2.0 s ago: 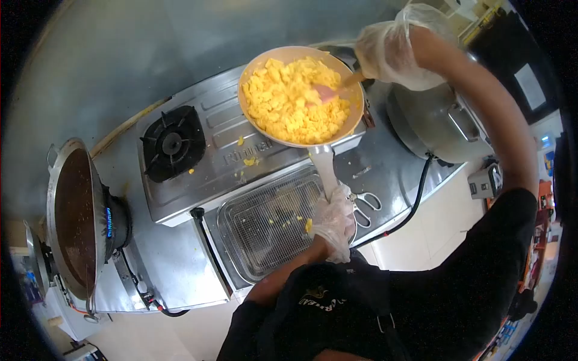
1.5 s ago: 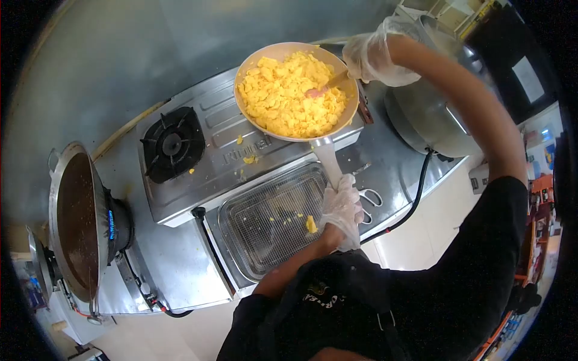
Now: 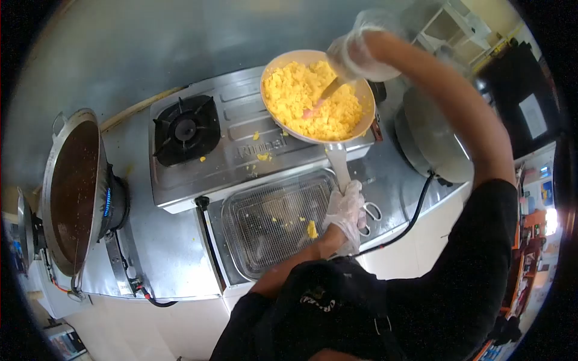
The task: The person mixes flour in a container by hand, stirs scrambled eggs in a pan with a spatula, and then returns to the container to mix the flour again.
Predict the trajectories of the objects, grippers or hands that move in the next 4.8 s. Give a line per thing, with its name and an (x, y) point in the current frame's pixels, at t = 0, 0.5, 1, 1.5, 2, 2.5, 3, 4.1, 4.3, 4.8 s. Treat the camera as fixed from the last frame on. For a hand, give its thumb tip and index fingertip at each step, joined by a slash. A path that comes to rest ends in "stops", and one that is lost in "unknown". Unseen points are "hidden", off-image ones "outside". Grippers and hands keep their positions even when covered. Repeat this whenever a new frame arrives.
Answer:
frying pan of scrambled eggs: (317, 97) (315, 94) (318, 93) (321, 90) (324, 91) (324, 91) (322, 89) (332, 93) (333, 93) (326, 92)
pink spatula with wooden handle: (327, 93) (333, 73) (317, 47) (351, 67) (366, 74) (355, 70) (352, 68) (385, 86) (374, 97) (369, 94)
left hand: (359, 181)/(356, 185) (357, 180)/(355, 185) (356, 182)/(354, 188) (356, 183)/(353, 186) (354, 181)/(354, 186) (350, 184)/(354, 188) (360, 179)/(357, 184) (367, 176)/(362, 182) (367, 177)/(361, 184) (369, 172)/(367, 176)
right hand: (353, 67)/(357, 62) (352, 57)/(349, 54) (319, 11)/(317, 6) (360, 20)/(368, 10) (373, 25)/(384, 8) (358, 23)/(371, 16) (357, 14)/(365, 9) (413, 17)/(417, 20) (375, 31)/(380, 28) (357, 18)/(363, 22)

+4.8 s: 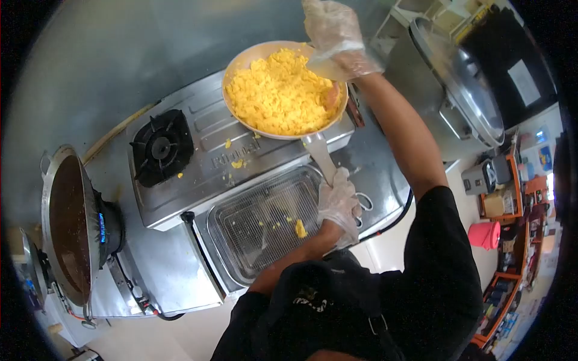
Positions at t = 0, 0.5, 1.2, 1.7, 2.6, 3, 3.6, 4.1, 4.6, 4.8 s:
pink spatula with wooden handle: (332, 85) (315, 73) (281, 53) (266, 72) (291, 66) (338, 88) (339, 83) (339, 83) (339, 83) hidden
gas burner valve knob: hidden hidden hidden hidden hidden hidden (148, 332) (141, 322) (139, 321) (140, 316)
left hand: (346, 168)/(345, 173) (346, 170)/(343, 176) (342, 172)/(342, 178) (344, 172)/(342, 176) (339, 173)/(342, 177) (344, 174)/(345, 175) (198, 330)/(202, 325) (143, 312)/(145, 312) stops
right hand: (308, 2)/(317, 6) (294, 24)/(295, 25) outside (246, 2)/(248, 2) (294, 16)/(302, 7) (365, 95)/(375, 76) (450, 164)/(435, 158) (203, 348)/(202, 340) (220, 305)/(219, 301) (205, 335)/(204, 335)

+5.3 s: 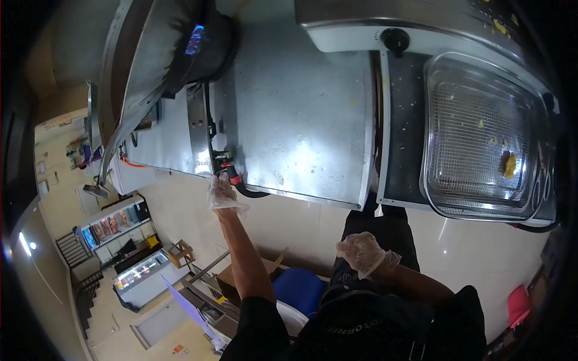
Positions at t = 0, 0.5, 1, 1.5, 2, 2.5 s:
left hand: (210, 176)/(217, 176) (210, 182)/(216, 182) (209, 290)/(208, 284) outside outside outside
right hand: (341, 253)/(337, 248) (347, 251)/(346, 252) (229, 330)/(211, 303) (249, 350)/(250, 353) (186, 324)/(185, 324) (192, 343)/(191, 342)

